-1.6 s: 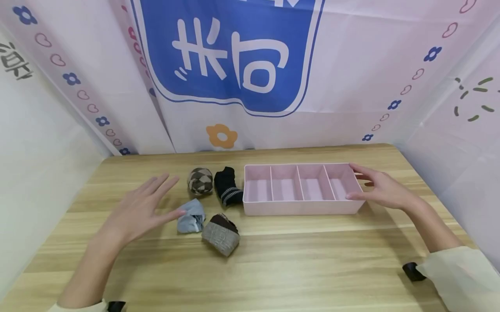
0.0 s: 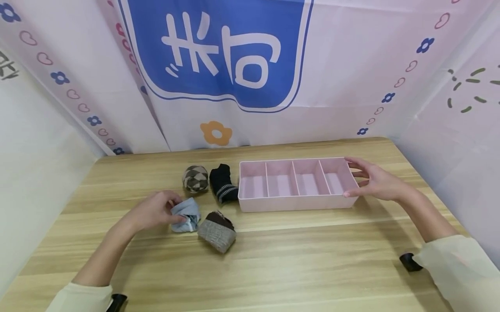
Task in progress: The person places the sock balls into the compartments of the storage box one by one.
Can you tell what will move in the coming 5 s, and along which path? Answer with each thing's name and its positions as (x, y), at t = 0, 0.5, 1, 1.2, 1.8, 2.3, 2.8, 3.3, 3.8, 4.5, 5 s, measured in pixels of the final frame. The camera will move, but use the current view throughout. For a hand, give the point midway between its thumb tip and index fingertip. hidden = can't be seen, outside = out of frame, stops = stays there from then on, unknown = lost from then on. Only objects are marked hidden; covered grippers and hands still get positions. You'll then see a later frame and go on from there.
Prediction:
light blue sock ball: (185, 216) (184, 216) (184, 212) (186, 207) (209, 196) (226, 191) (242, 189) (258, 186) (275, 183) (293, 182) (303, 181)
left hand: (179, 215) (177, 215) (176, 210) (178, 206) (199, 196) (217, 190) (232, 187) (248, 184) (264, 181) (283, 180) (293, 180)

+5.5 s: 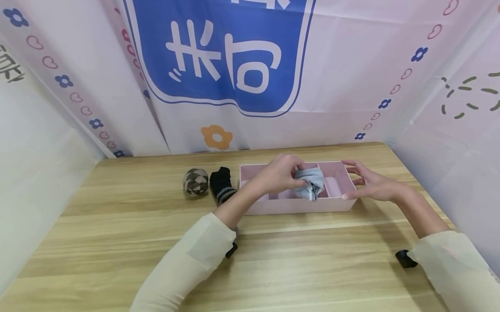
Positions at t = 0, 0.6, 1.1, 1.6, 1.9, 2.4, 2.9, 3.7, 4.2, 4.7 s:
light blue sock ball: (309, 183) (320, 180) (333, 176) (337, 178) (338, 177) (338, 180) (336, 185) stops
left hand: (298, 181) (310, 177) (324, 172) (328, 173) (327, 171) (326, 177) (326, 180) (278, 158) (240, 161) (211, 171)

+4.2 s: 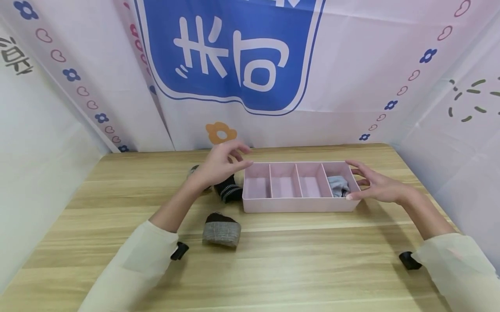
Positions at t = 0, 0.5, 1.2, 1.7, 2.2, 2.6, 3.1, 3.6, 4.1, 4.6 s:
brown argyle sock ball: (195, 175) (195, 175) (195, 175) (195, 175) (201, 178) (202, 179) (201, 178) (197, 177) (203, 173) (219, 167)
left hand: (245, 158) (215, 168) (194, 171) (193, 173) (193, 176) (195, 176) (195, 175) (191, 173) (196, 170) (210, 162)

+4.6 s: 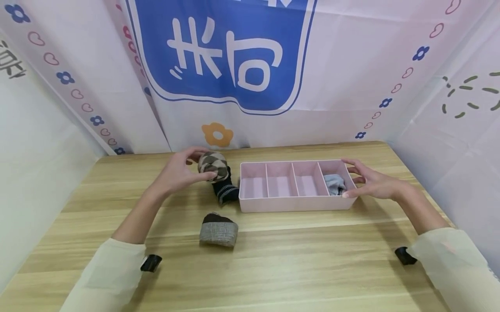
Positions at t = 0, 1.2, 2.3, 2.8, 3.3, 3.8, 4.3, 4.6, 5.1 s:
brown argyle sock ball: (213, 167) (272, 163) (300, 170) (308, 172) (309, 177) (309, 179) stops
left hand: (206, 163) (268, 161) (295, 167) (303, 169) (305, 173) (305, 178) (305, 181) (304, 181) (296, 179)

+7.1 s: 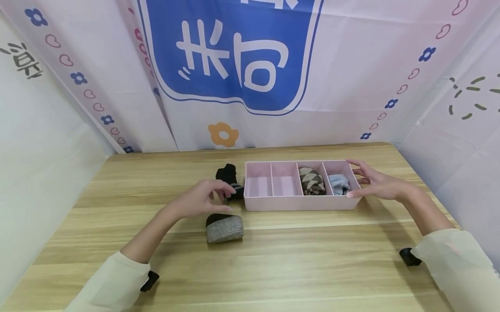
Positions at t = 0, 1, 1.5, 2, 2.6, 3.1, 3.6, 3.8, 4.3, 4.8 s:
gray and dark brown sock ball: (224, 228) (226, 227) (225, 227) (226, 226) (227, 227) (232, 219) (241, 201) (245, 194) (261, 180) (275, 173)
left hand: (227, 202) (223, 220) (220, 224) (222, 223) (223, 225) (230, 217) (236, 198) (241, 192) (258, 177) (271, 170)

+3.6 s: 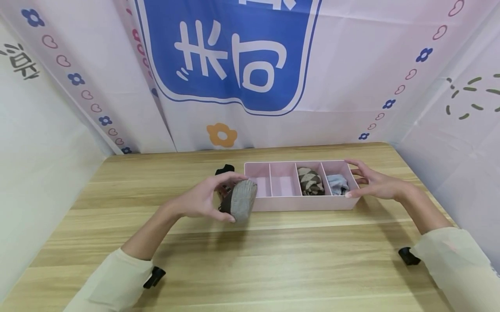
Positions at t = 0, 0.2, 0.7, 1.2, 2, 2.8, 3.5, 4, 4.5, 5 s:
gray and dark brown sock ball: (239, 202) (244, 194) (259, 180) (273, 173) (288, 172) (286, 180) stops
left hand: (235, 199) (240, 192) (256, 178) (269, 171) (284, 169) (283, 180) (283, 180) (252, 160) (223, 168) (223, 180)

